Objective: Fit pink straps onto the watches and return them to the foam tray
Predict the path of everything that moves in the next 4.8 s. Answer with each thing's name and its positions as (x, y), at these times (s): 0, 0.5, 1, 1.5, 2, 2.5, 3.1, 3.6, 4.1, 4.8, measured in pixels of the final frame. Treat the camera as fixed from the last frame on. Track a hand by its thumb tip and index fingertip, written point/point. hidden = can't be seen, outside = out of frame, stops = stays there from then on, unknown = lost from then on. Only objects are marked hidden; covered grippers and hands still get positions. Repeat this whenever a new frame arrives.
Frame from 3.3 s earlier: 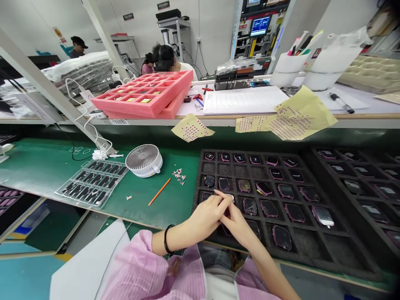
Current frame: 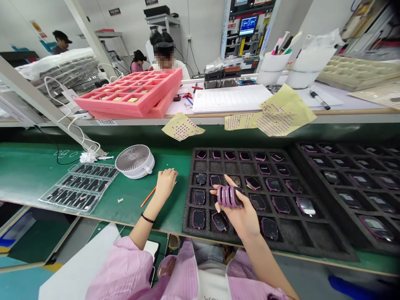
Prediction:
stack of purple watches: (229, 197) (226, 203) (217, 215) (221, 204) (223, 198) (226, 200) (224, 202) (228, 201) (226, 198) (225, 197)
left hand: (177, 175)/(180, 177) (214, 206)/(217, 210) (213, 221)/(209, 211) (175, 183)/(174, 184) (196, 186)/(196, 186) (216, 196)/(217, 196) (218, 197)/(218, 193) (221, 218)/(220, 191) (171, 181)/(173, 180) (169, 180)/(168, 180)
right hand: (234, 189)/(225, 175) (226, 192)/(214, 187) (214, 209)/(201, 200) (222, 196)/(215, 182) (224, 193)/(222, 177) (225, 195)/(227, 176) (223, 197)/(225, 178) (225, 197)/(236, 177) (227, 193)/(232, 175) (227, 192)/(231, 174)

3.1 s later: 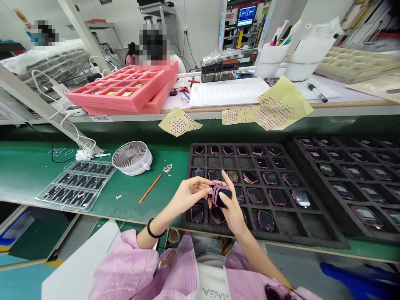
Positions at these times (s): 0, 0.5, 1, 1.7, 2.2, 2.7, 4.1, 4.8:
stack of purple watches: (221, 196) (225, 195) (223, 193) (223, 192) (217, 193) (218, 204) (246, 194) (296, 192)
left hand: (215, 191)/(215, 188) (218, 211)/(218, 186) (169, 177)/(172, 176) (167, 176)/(166, 176) (193, 186)/(194, 184) (210, 203)/(218, 203) (251, 205)/(254, 185) (262, 155)/(255, 157)
right hand: (220, 191)/(223, 172) (222, 191)/(233, 171) (224, 187)/(229, 169) (224, 187)/(228, 169) (220, 185)/(211, 173) (217, 193)/(206, 192) (247, 193)/(239, 181) (288, 192)/(282, 182)

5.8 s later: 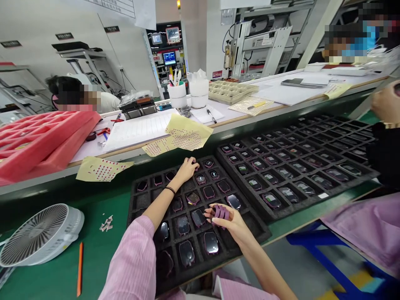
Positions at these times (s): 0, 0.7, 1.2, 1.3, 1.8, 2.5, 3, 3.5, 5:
stack of purple watches: (220, 213) (220, 212) (221, 212) (221, 212) (221, 212) (222, 210) (204, 199) (158, 196) hidden
left hand: (194, 167)/(199, 169) (193, 165)/(198, 167) (193, 165)/(198, 167) (193, 165)/(198, 167) (193, 165)/(198, 167) (193, 166)/(198, 168) (180, 166)/(186, 165) (145, 202)/(146, 190) (157, 199)/(159, 185)
right hand: (213, 221)/(211, 207) (212, 221)/(211, 206) (212, 221)/(211, 206) (212, 221)/(211, 206) (212, 221)/(211, 205) (214, 218)/(212, 204) (195, 206)/(193, 194) (148, 198)/(150, 195) (170, 204)/(167, 192)

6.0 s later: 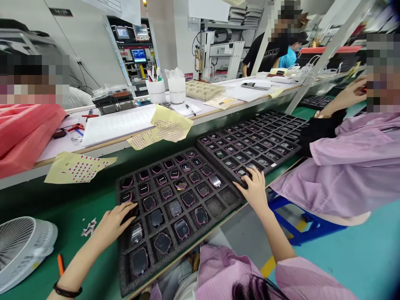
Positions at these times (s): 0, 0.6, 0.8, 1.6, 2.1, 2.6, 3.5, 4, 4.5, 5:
black foam tray of watches: (239, 150) (243, 142) (242, 140) (202, 175) stops
left hand: (133, 216)/(137, 206) (152, 206)/(153, 196) (150, 207)/(156, 198) (167, 199)/(173, 191) (181, 188)/(180, 181) (185, 191)/(184, 184) (120, 231)/(121, 219) (96, 229)/(93, 232) (111, 225)/(113, 224) (142, 244)/(150, 241)
right hand: (235, 182)/(240, 183) (241, 160)/(249, 163) (242, 156)/(250, 160) (215, 179)/(214, 175) (204, 187)/(202, 184) (203, 192)/(200, 189) (155, 220)/(149, 218) (158, 214)/(146, 217) (158, 210)/(146, 214) (158, 214)/(144, 220)

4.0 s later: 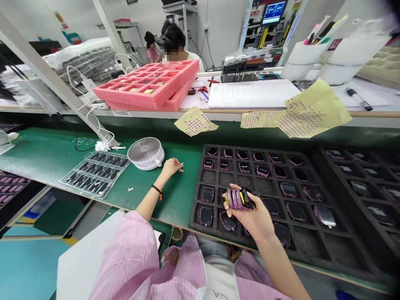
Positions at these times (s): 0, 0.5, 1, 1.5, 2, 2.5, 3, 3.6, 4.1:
stack of purple watches with yellow tabs: (238, 199) (242, 197) (243, 201) (238, 209) (230, 209) (240, 202) (248, 200) (254, 200) (255, 197)
left hand: (182, 166)/(180, 167) (204, 172)/(203, 173) (228, 205)/(233, 208) (228, 210)/(223, 207) (207, 179)/(200, 178) (185, 164)/(183, 167) (241, 191)/(240, 187) (243, 197)/(249, 190) (185, 169)/(187, 168)
right hand: (245, 192)/(231, 186) (249, 190)/(234, 184) (249, 193)/(233, 188) (238, 202)/(228, 195) (232, 204)/(220, 189) (245, 196)/(231, 184) (250, 198)/(252, 182) (251, 201)/(259, 186) (259, 192)/(259, 178)

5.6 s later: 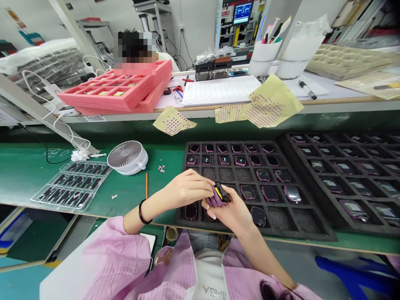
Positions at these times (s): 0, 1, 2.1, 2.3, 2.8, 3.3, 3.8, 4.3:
stack of purple watches with yellow tabs: (218, 196) (220, 191) (224, 190) (228, 190) (231, 189) (235, 187) (231, 187) (236, 187)
left hand: (210, 197)/(214, 201) (163, 169)/(161, 170) (219, 188)/(214, 193) (222, 186)/(215, 192) (226, 188)/(217, 191) (226, 190)/(229, 183) (222, 201)/(228, 184) (225, 192)/(243, 174)
right hand: (219, 185)/(211, 187) (224, 182)/(214, 175) (222, 189)/(225, 173) (224, 190)/(232, 174) (225, 192)/(237, 175) (229, 188)/(240, 173) (228, 186)/(234, 173) (229, 183)/(236, 169)

